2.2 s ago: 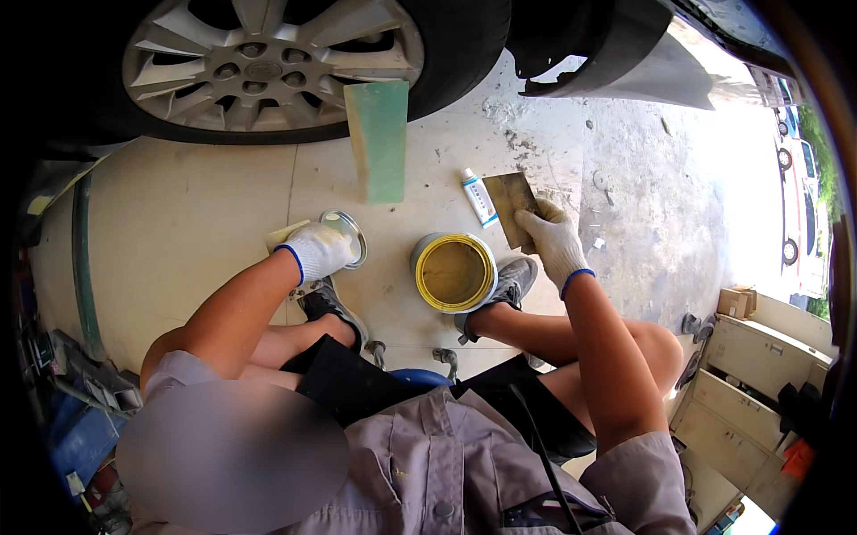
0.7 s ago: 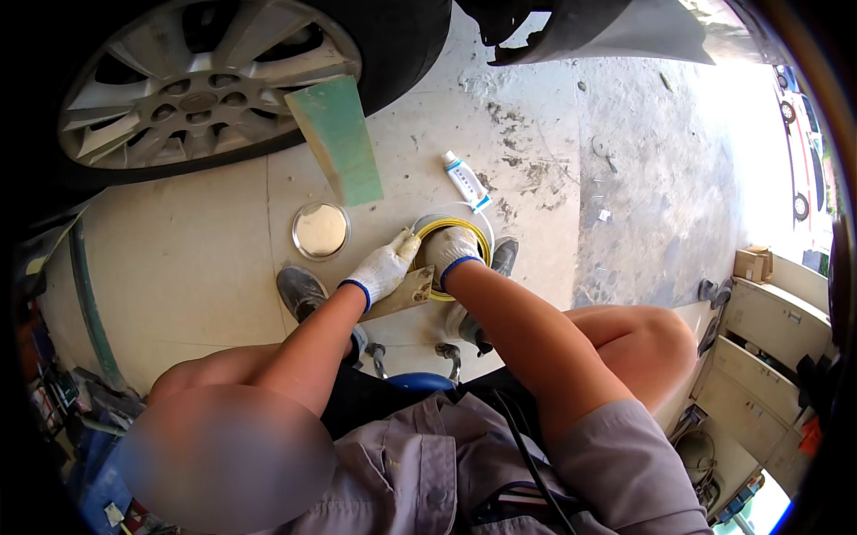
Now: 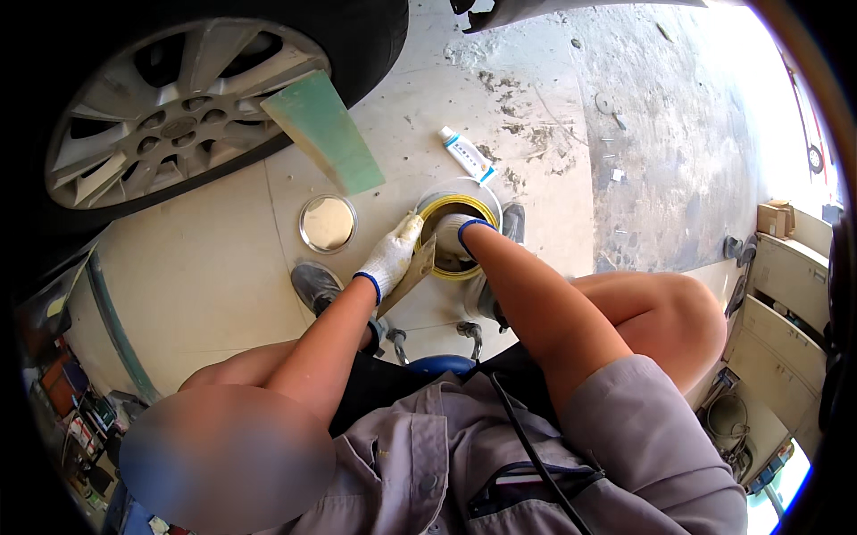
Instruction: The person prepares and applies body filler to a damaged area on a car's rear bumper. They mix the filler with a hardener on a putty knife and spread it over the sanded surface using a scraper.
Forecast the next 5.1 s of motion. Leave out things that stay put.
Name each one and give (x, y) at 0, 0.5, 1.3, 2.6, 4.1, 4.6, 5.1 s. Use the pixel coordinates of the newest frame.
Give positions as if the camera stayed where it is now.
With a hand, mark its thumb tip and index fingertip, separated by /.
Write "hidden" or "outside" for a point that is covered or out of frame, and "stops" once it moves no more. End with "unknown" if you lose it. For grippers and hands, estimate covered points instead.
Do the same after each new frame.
large yellowish metal scraper: (411, 276) (401, 273) (399, 257) (465, 242) (489, 283) (323, 185) (377, 164)
small gray metal scraper: hidden (430, 245) (454, 222) (553, 229) (623, 220) (579, 226) (573, 226)
left hand: (416, 222)/(416, 219) (415, 219)/(426, 236) (417, 207)/(422, 236) (361, 176)/(476, 132) (343, 200)/(463, 140) (194, 180)/(235, 104) (288, 253)/(271, 197)
right hand: (438, 250)/(442, 246) (431, 233)/(430, 236) (458, 233)/(454, 233) (568, 301)/(577, 292) (618, 287)/(568, 211) (599, 258)/(575, 235) (588, 289)/(569, 239)

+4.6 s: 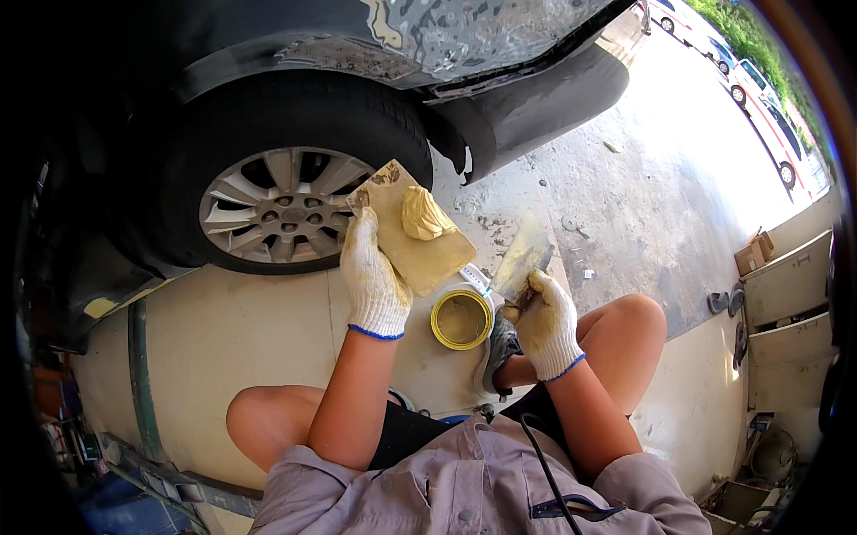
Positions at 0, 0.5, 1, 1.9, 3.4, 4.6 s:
large yellowish metal scraper: (411, 229) (436, 207) (445, 213) (423, 192) (456, 243) (457, 237)
small gray metal scraper: (522, 261) (500, 235) (499, 226) (577, 206) (517, 226) (530, 227)
left hand: (367, 211)/(381, 195) (409, 227)/(406, 213) (421, 240)/(425, 221) (376, 206)/(396, 184) (436, 245)/(444, 239) (424, 225)/(451, 218)
right hand: (537, 273)/(523, 268) (513, 257)/(503, 244) (516, 244)/(503, 242) (592, 226)/(575, 208) (514, 259)/(510, 240) (536, 241)/(520, 222)

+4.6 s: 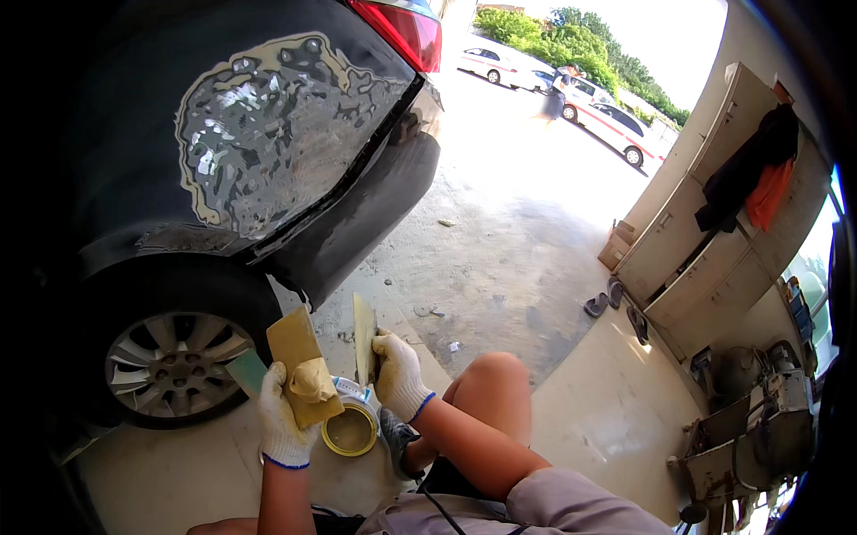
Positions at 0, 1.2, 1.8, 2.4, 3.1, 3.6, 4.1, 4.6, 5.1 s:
large yellowish metal scraper: (304, 366) (308, 418) (313, 422) (318, 435) (320, 435) (313, 432) (323, 432) stops
small gray metal scraper: (363, 338) (375, 424) (379, 393) (365, 362) (358, 400) (348, 378) hidden hidden hidden
left hand: (275, 364)/(295, 352) (292, 410)/(305, 411) (299, 414)/(312, 412) (302, 429)/(317, 424) (305, 430)/(320, 427) (296, 426)/(312, 423) (308, 426)/(324, 421) stops
right hand: (371, 347)/(354, 337) (384, 424)/(381, 425) (385, 392)/(384, 394) (365, 361)/(367, 365) (363, 397)/(362, 399) (363, 381)/(364, 378) (359, 427)/(364, 427) (348, 437)/(348, 433) (340, 438)/(343, 438)

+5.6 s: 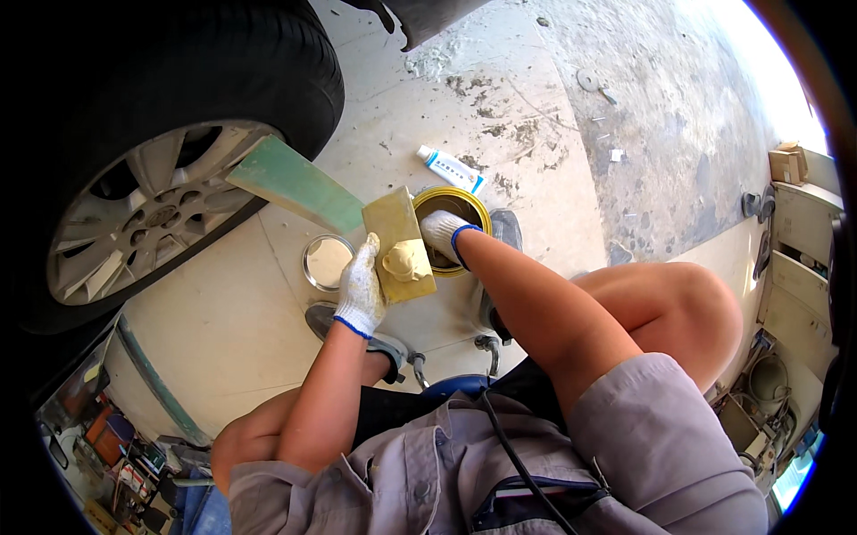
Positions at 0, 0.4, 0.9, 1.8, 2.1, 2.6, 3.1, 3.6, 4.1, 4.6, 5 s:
large yellowish metal scraper: (399, 246) (402, 242) (349, 237) (322, 296) (328, 314) (358, 354) (286, 248) (396, 234) (405, 236) (407, 232) (417, 230)
small gray metal scraper: hidden hidden (446, 240) (408, 374) (435, 318) (510, 248) (539, 219) (486, 197) (493, 157) hidden hidden
left hand: (371, 237)/(390, 233) (372, 232)/(392, 228) (329, 230)/(352, 216) (245, 297)/(293, 233) (237, 315)/(277, 248) (264, 328)/(318, 303) (248, 234)/(279, 209) (368, 217)/(393, 208) (375, 221)/(402, 211) (380, 209)/(406, 202) (388, 207)/(413, 203)
right hand: (429, 244)/(426, 243) (426, 224)/(424, 226) (457, 240)/(447, 220) (499, 406)/(435, 438) (495, 368)/(451, 364) (479, 436)/(428, 512) (549, 239)/(550, 205) (507, 199)/(502, 197) (514, 160)/(506, 151) (460, 242)/(458, 234) (433, 218)/(431, 207)

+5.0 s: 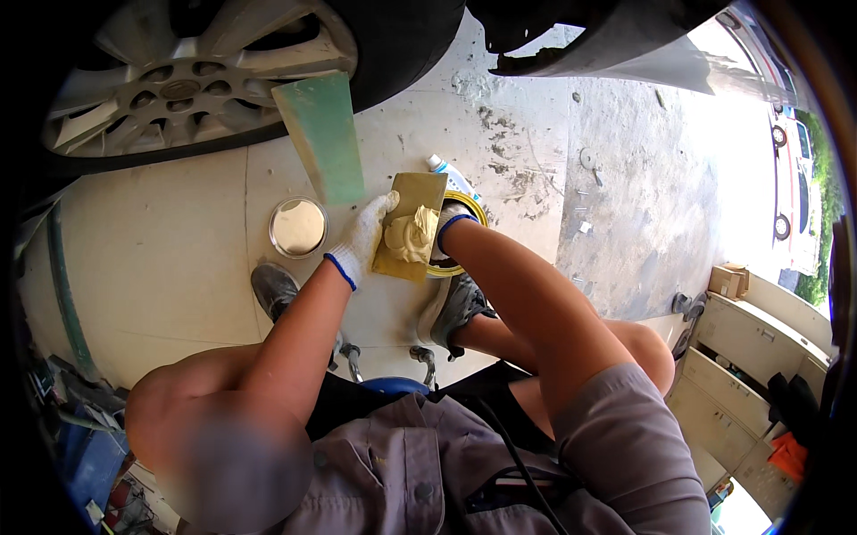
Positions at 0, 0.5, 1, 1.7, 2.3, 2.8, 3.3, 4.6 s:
large yellowish metal scraper: (410, 226) (409, 223) (403, 219) (393, 214) (387, 212) (430, 188) (463, 231) (364, 183)
small gray metal scraper: hidden hidden hidden (399, 220) (427, 218) (508, 278) (528, 326) (498, 233)
left hand: (394, 193)/(415, 200) (393, 191)/(414, 199) (385, 191)/(409, 200) (381, 189)/(406, 196) (373, 186)/(400, 188) (393, 157)/(443, 158) (402, 173)/(491, 177) (343, 156)/(375, 152)
right hand: (417, 222)/(415, 211) (418, 225)/(415, 220) (415, 235)/(412, 233) (417, 202)/(422, 206) (417, 235)/(418, 221) (501, 326)/(536, 291) (522, 374)/(540, 374) (514, 243)/(506, 237)

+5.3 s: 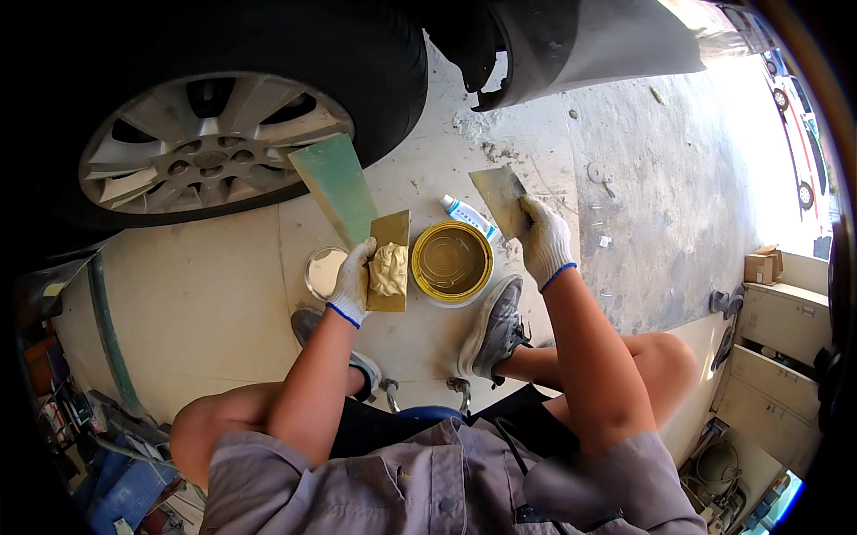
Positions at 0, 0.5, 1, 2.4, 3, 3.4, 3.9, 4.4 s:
large yellowish metal scraper: (388, 262) (382, 280) (389, 265) (389, 265) (407, 261) (402, 232) (424, 283) (398, 341)
small gray metal scraper: (502, 201) (493, 213) hidden hidden (430, 267) (484, 289) (484, 368) (548, 332)
left hand: (371, 238)/(392, 241) (367, 256)/(395, 254) (375, 243)/(401, 240) (371, 238)/(398, 237) (391, 237)/(417, 239) (370, 210)/(404, 202) (355, 244)/(433, 234) (290, 305)/(383, 254)
right hand: (527, 201)/(520, 202) (516, 205)/(504, 209) (439, 280)/(444, 278) (410, 274)/(415, 268) (433, 275)/(433, 270) (500, 308)/(503, 268) (511, 410)/(503, 421) (544, 377)/(583, 350)

